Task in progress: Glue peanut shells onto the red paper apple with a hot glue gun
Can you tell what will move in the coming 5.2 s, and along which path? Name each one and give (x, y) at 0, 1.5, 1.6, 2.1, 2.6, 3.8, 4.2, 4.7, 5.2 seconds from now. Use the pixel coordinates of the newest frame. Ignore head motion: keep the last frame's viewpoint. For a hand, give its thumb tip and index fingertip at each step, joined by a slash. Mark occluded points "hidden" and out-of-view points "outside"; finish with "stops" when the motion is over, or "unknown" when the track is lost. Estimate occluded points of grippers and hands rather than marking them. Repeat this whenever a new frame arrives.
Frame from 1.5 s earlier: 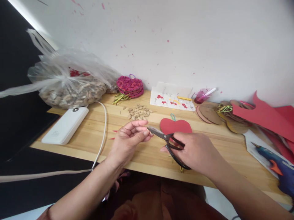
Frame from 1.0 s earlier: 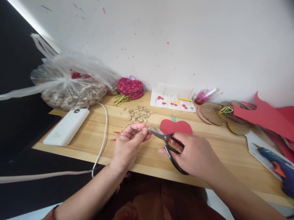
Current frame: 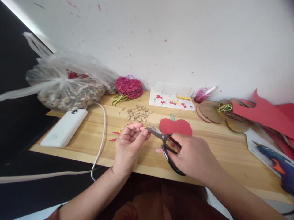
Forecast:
black scissors: (165, 141) (168, 141) (168, 141) (166, 140) (166, 141) (170, 138) (177, 146) (208, 135) (219, 133)
peanut shell: (145, 128) (146, 132) (146, 132) (146, 134) (147, 134) (147, 133) (144, 133) hidden hidden
left hand: (147, 131)/(142, 127) (145, 132)/(138, 127) (145, 132)/(138, 127) (144, 134)/(138, 128) (145, 135)/(139, 128) (143, 133)/(139, 126) (145, 132)/(142, 128) (159, 137)/(166, 133) (149, 135)/(153, 130)
right hand: (159, 149)/(175, 150) (162, 149)/(179, 149) (162, 148)/(179, 148) (161, 148)/(175, 146) (161, 148)/(176, 147) (166, 143)/(180, 145) (174, 153)/(189, 155) (208, 140)/(218, 147) (222, 136)/(227, 142)

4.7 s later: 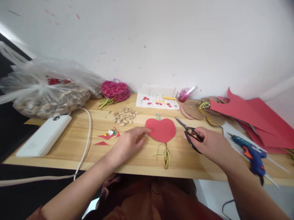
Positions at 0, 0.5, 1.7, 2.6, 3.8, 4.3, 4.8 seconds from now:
black scissors: (188, 131) (200, 128) (204, 128) stops
blue hot glue gun: (250, 152) (250, 152) (250, 152) (250, 152) (256, 151) (260, 152) outside
left hand: (143, 137)/(150, 132) (133, 136)/(138, 130) (120, 133)/(122, 125) (134, 141)/(139, 137) (136, 140)/(137, 139) (132, 146)/(133, 142) (141, 153)/(143, 150)
right hand: (188, 135)/(196, 141) (202, 131)/(206, 136) (139, 126)/(142, 116) (156, 146)/(154, 142) (247, 151)/(263, 160) (249, 158)/(264, 166) (273, 158)/(277, 162)

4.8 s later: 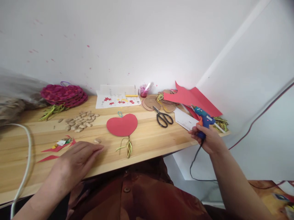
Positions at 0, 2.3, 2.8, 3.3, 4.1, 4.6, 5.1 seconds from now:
peanut shell: (97, 141) (97, 141) (97, 141) (97, 141) (97, 141) (97, 141) (103, 130)
blue hot glue gun: (204, 117) (189, 119) (189, 117) (190, 117) (135, 118) (124, 106) (127, 102)
right hand: (194, 124)/(197, 126) (186, 122)/(188, 128) (187, 120)/(187, 125) (186, 120)/(189, 126) (145, 122)/(146, 128) (132, 110)/(133, 115) (132, 108)/(130, 113)

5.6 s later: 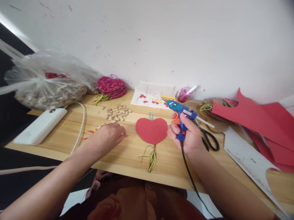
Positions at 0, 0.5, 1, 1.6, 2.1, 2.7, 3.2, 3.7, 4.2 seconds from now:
peanut shell: (142, 121) (153, 110) (151, 116) (151, 110) stops
blue hot glue gun: (182, 111) (185, 111) (178, 112) (178, 117) (179, 121) (179, 119) (180, 121) stops
left hand: (122, 134)/(122, 137) (154, 111)/(150, 112) (151, 118)/(150, 118) (151, 110)/(149, 113) stops
right hand: (181, 114)/(174, 119) (184, 112)/(174, 118) (176, 112)/(169, 117) (176, 118)/(167, 126) (173, 124)/(167, 129) (173, 122)/(168, 127) (172, 125)/(167, 130) stops

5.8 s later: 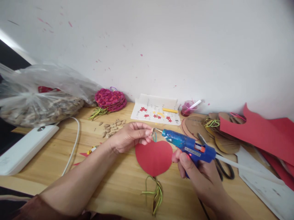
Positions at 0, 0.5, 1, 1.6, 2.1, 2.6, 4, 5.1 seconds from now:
peanut shell: (153, 131) (151, 129) (150, 126) (150, 126) (150, 127) (150, 129) hidden hidden
blue hot glue gun: (189, 147) (192, 146) (187, 153) (186, 153) (187, 152) (186, 139) (179, 137) (179, 136)
left hand: (152, 132)/(151, 132) (151, 131)/(150, 131) (150, 128)/(148, 130) (150, 128)/(148, 130) (150, 128)/(147, 131) (150, 132)/(148, 130) (150, 142)/(150, 144) (147, 143)/(148, 144)
right hand: (181, 154)/(178, 161) (183, 152)/(179, 163) (177, 159)/(176, 166) (178, 159)/(181, 171) (177, 159)/(181, 170) (179, 142)/(172, 151) (177, 134)/(169, 144) (177, 134)/(169, 144)

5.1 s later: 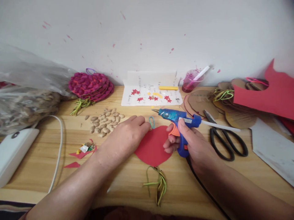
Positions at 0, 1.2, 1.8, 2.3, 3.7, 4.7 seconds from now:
left hand: (144, 131)/(145, 133) (146, 127)/(150, 128) (148, 128)/(148, 131) (147, 126)/(148, 132) (144, 126)/(150, 130) (142, 129)/(148, 131)

